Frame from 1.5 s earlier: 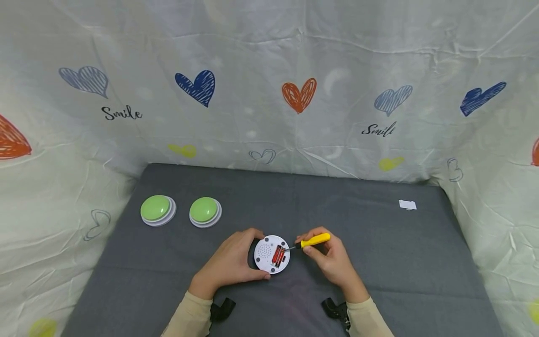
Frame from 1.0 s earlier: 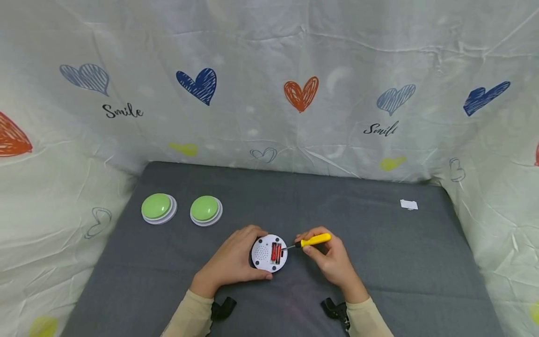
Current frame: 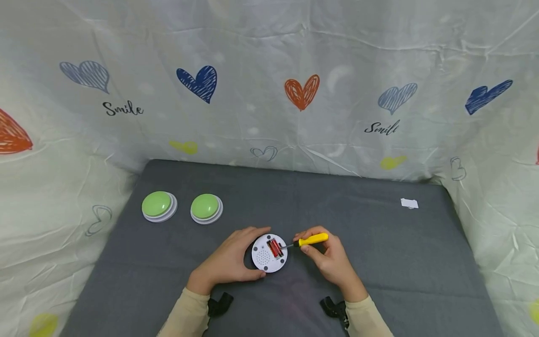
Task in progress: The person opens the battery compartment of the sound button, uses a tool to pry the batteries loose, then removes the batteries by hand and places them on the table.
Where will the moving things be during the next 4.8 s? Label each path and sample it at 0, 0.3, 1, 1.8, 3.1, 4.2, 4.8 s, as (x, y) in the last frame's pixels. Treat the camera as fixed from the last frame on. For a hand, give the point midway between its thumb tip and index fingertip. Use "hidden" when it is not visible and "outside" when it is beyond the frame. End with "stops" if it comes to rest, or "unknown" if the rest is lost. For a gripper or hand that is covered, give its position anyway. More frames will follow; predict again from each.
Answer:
yellow-handled screwdriver: (306, 242) (305, 242) (306, 242) (302, 242) (310, 236) (312, 233) (341, 229)
right hand: (285, 241) (285, 241) (285, 242) (282, 243) (290, 235) (293, 226) (321, 216)

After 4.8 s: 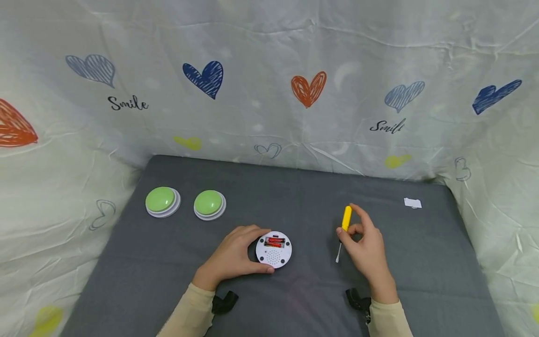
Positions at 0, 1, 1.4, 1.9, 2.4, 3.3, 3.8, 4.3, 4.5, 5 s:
yellow-handled screwdriver: (344, 227) (393, 251) (393, 253) stops
red and black battery: (275, 241) (275, 241) (275, 241) (275, 241) (275, 241) (276, 243) (283, 245) (287, 249) (288, 251) (289, 255)
right hand: (325, 214) (370, 236) (370, 237) (344, 229) (273, 239) (263, 243) (266, 243) (269, 252) stops

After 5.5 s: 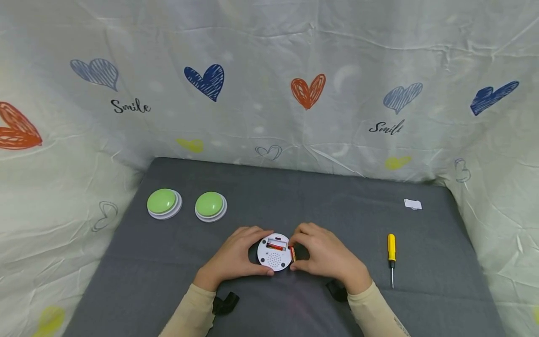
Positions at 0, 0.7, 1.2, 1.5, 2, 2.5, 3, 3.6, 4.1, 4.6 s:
red and black battery: (293, 255) (385, 219) (417, 218) (415, 216) stops
right hand: (273, 254) (361, 218) (392, 216) (392, 214) (393, 213) (388, 207) (296, 237) (257, 244) stops

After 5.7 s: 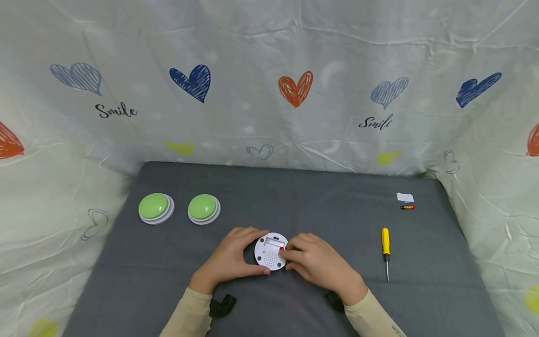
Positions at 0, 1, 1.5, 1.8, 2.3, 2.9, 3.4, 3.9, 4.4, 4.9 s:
red and black battery: (283, 249) (313, 234) (392, 222) (403, 219) (409, 216) stops
right hand: (267, 259) (294, 240) (371, 220) (382, 217) (385, 217) (385, 215) (383, 214) (312, 233) (260, 249) (266, 250)

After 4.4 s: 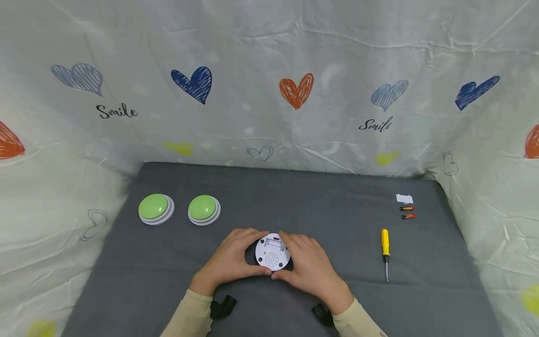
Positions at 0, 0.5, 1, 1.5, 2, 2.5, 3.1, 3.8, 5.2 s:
round sound button with white base: (273, 252) (278, 253) (305, 239) (333, 222) (357, 202) (367, 193) stops
left hand: (255, 249) (258, 250) (284, 236) (310, 220) (335, 201) (345, 192) (342, 195) (287, 232) (182, 212)
right hand: (260, 250) (266, 251) (292, 238) (320, 222) (344, 202) (355, 194) (354, 195) (295, 226) (194, 211)

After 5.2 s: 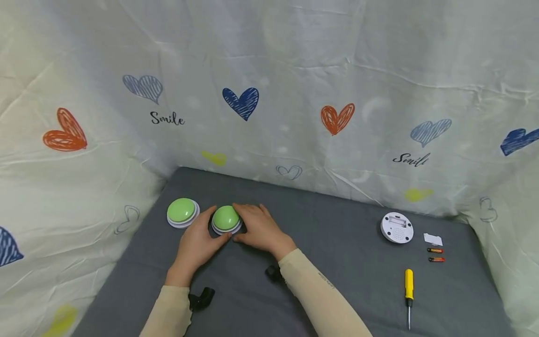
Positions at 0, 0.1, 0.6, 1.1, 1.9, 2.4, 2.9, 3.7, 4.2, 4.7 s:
green sound button with white base: (226, 220) (226, 220) (228, 223) (241, 234) (282, 255) (285, 255) (286, 254) (286, 247) (287, 246) (288, 251)
left hand: (208, 218) (208, 218) (212, 220) (225, 231) (266, 253) (269, 252) (271, 249) (266, 238) (268, 239) (271, 246)
right hand: (219, 219) (218, 218) (219, 220) (229, 231) (270, 252) (274, 250) (275, 250) (277, 241) (279, 235) (281, 236)

